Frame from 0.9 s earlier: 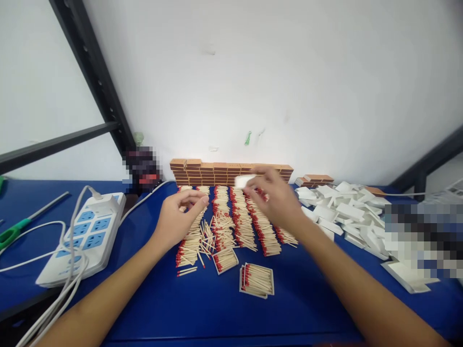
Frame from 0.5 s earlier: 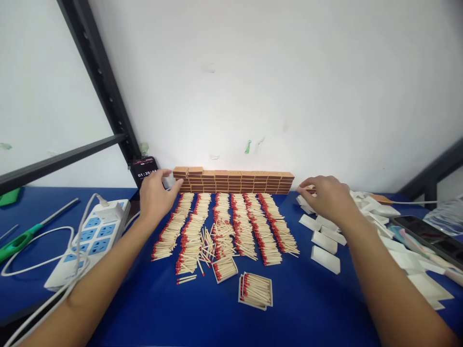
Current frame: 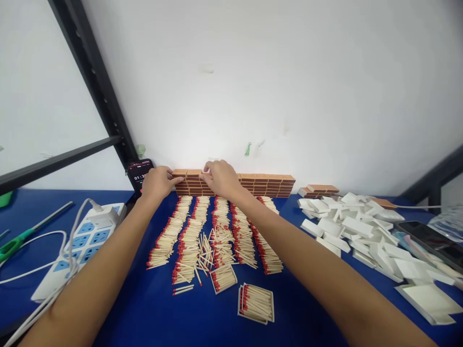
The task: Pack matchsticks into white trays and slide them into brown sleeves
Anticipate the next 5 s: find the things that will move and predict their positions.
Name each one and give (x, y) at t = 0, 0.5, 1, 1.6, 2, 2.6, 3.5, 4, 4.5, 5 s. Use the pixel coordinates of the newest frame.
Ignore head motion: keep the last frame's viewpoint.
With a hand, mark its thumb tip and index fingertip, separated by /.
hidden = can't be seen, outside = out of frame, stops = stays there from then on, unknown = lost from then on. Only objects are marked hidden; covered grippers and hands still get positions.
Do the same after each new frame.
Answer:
white matchbox tray: (258, 301) (258, 301) (260, 290) (243, 220) (221, 215) (197, 218) (194, 215) (212, 199) hidden hidden
white matchbox tray: hidden hidden hidden (257, 295) (257, 295) (257, 295) (257, 295) (257, 295) (257, 295) (250, 271)
left hand: (183, 179)/(175, 176) (192, 177)/(182, 175) (223, 216)/(217, 216) (237, 223)/(236, 222) (215, 209)/(212, 217) (190, 221)/(191, 217) (197, 205)/(195, 210) (205, 197)/(202, 210) (218, 207)/(211, 215) (227, 221)/(220, 227)
right hand: (203, 175)/(206, 175) (216, 204)/(222, 202) (263, 312)/(257, 289) (239, 232)/(239, 222) (222, 216)/(222, 218) (195, 221)/(202, 220) (203, 221)/(201, 218) (218, 200)/(222, 200) (271, 224)/(284, 230) (262, 282)/(257, 270)

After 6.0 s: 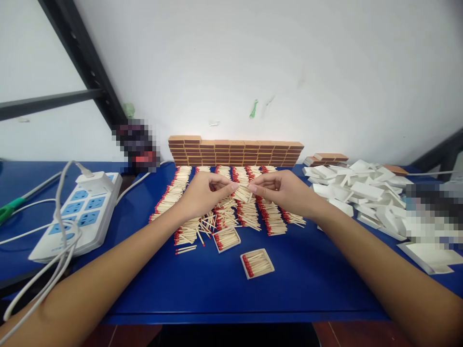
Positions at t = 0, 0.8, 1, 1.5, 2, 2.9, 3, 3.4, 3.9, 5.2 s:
white matchbox tray: (243, 192) (246, 182) (245, 181) hidden hidden hidden hidden hidden hidden hidden
white matchbox tray: (258, 263) (258, 263) (258, 263) (258, 263) (257, 256) (247, 198) (247, 198) (247, 185) (245, 171) hidden
left hand: (240, 185)/(235, 194) (231, 176)/(230, 180) (229, 175)/(228, 179) (228, 176)/(226, 178) (229, 179)/(227, 183) (249, 196)/(240, 206) (247, 194)/(240, 201) (240, 178)/(232, 186) (235, 179)/(230, 186) (221, 184)/(207, 192)
right hand: (248, 189)/(247, 195) (251, 184)/(253, 185) (254, 183)/(253, 181) (324, 165)/(337, 163) (266, 271)/(266, 248) (250, 198)/(253, 204) (250, 194)/(255, 202) (252, 181)/(256, 187) (250, 175)/(252, 174) (233, 251)/(227, 235)

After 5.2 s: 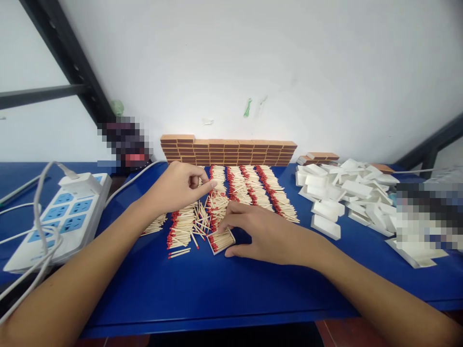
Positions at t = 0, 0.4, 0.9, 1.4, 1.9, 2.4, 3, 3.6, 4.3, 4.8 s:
white matchbox tray: (221, 241) (222, 245) (221, 226) (222, 224) (249, 220) (245, 260) hidden hidden hidden hidden
small bunch of red-tipped matchsticks: (201, 222) (201, 222) (201, 222) (201, 222) (201, 222) (201, 222) (201, 222) (201, 222) (198, 229) (194, 235)
left hand: (215, 184)/(200, 193) (215, 185)/(203, 193) (214, 183)/(203, 193) (211, 201)/(213, 194) (226, 249)/(236, 171) (224, 222)/(226, 176) (206, 177)/(208, 170) (195, 174)/(197, 176) (194, 173)/(193, 178) (193, 173)/(192, 179)
right hand: (228, 253)/(221, 236) (225, 258)/(221, 241) (224, 228)/(231, 233) (224, 234)/(219, 219) (252, 228)/(247, 220) (253, 271)/(236, 258) (306, 163)/(318, 161) (210, 203)/(208, 211) (208, 213)/(205, 218) (209, 223)/(217, 227)

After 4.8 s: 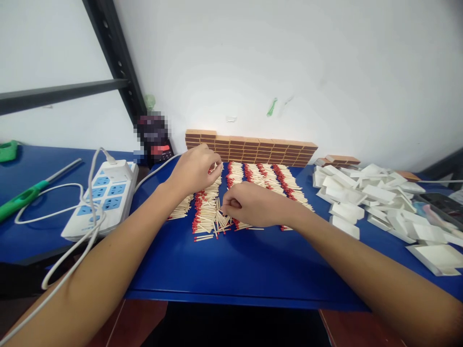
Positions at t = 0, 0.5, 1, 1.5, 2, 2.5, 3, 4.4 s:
small bunch of red-tipped matchsticks: (222, 221) (222, 229) (218, 234) (216, 235) (221, 229) (215, 231) (218, 228) (220, 224)
right hand: (232, 212)/(241, 216) (232, 221)/(223, 226) (223, 247)/(227, 247) (211, 238)/(217, 241) (222, 215)/(225, 217) (222, 255)/(227, 256) (233, 238)/(234, 243) (239, 229)/(239, 228)

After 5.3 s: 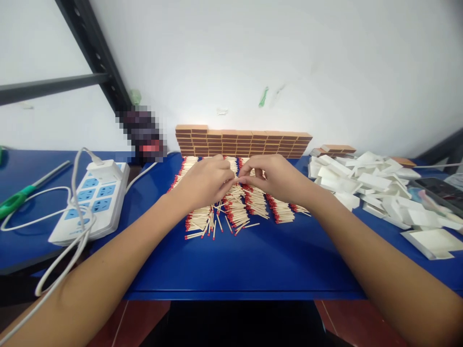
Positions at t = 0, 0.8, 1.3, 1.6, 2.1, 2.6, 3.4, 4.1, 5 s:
small bunch of red-tipped matchsticks: (218, 219) (218, 219) (218, 219) (218, 219) (213, 220) (214, 221) (214, 225) (209, 239) (211, 228)
left hand: (236, 180)/(226, 186) (226, 174)/(222, 174) stops
right hand: (239, 178)/(243, 182) (257, 229)/(259, 230) (242, 229)/(242, 228) (240, 230)/(244, 232) (228, 231)/(229, 237) (230, 224)/(232, 231) (229, 228)/(227, 234) (220, 237)/(223, 244) (218, 221)/(218, 224)

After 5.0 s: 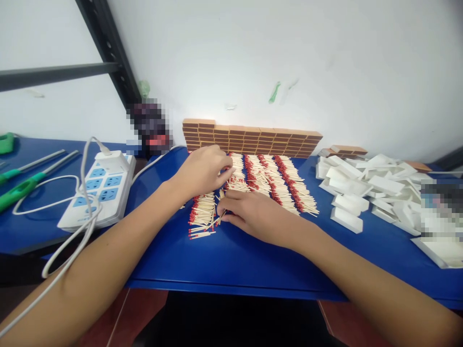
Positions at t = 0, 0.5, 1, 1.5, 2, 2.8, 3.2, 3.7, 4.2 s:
small bunch of red-tipped matchsticks: (215, 223) (216, 219) (218, 220) (195, 236) (209, 225) (214, 216) (194, 229) (209, 220) (209, 220)
left hand: (231, 169)/(228, 172) (232, 169)/(228, 172) (232, 168)/(227, 173) (230, 167)/(225, 171) (230, 167)/(226, 171) (229, 165)/(224, 170) (228, 164)/(223, 170) (225, 159)/(219, 165) (223, 157)/(223, 157)
right hand: (223, 216)/(223, 219) (222, 216)/(227, 218) (221, 219)/(227, 218) (197, 244)/(205, 241) (218, 218)/(217, 220) (222, 215)/(228, 215) (202, 227)/(204, 230) (214, 208)/(216, 214) (218, 215)/(219, 218)

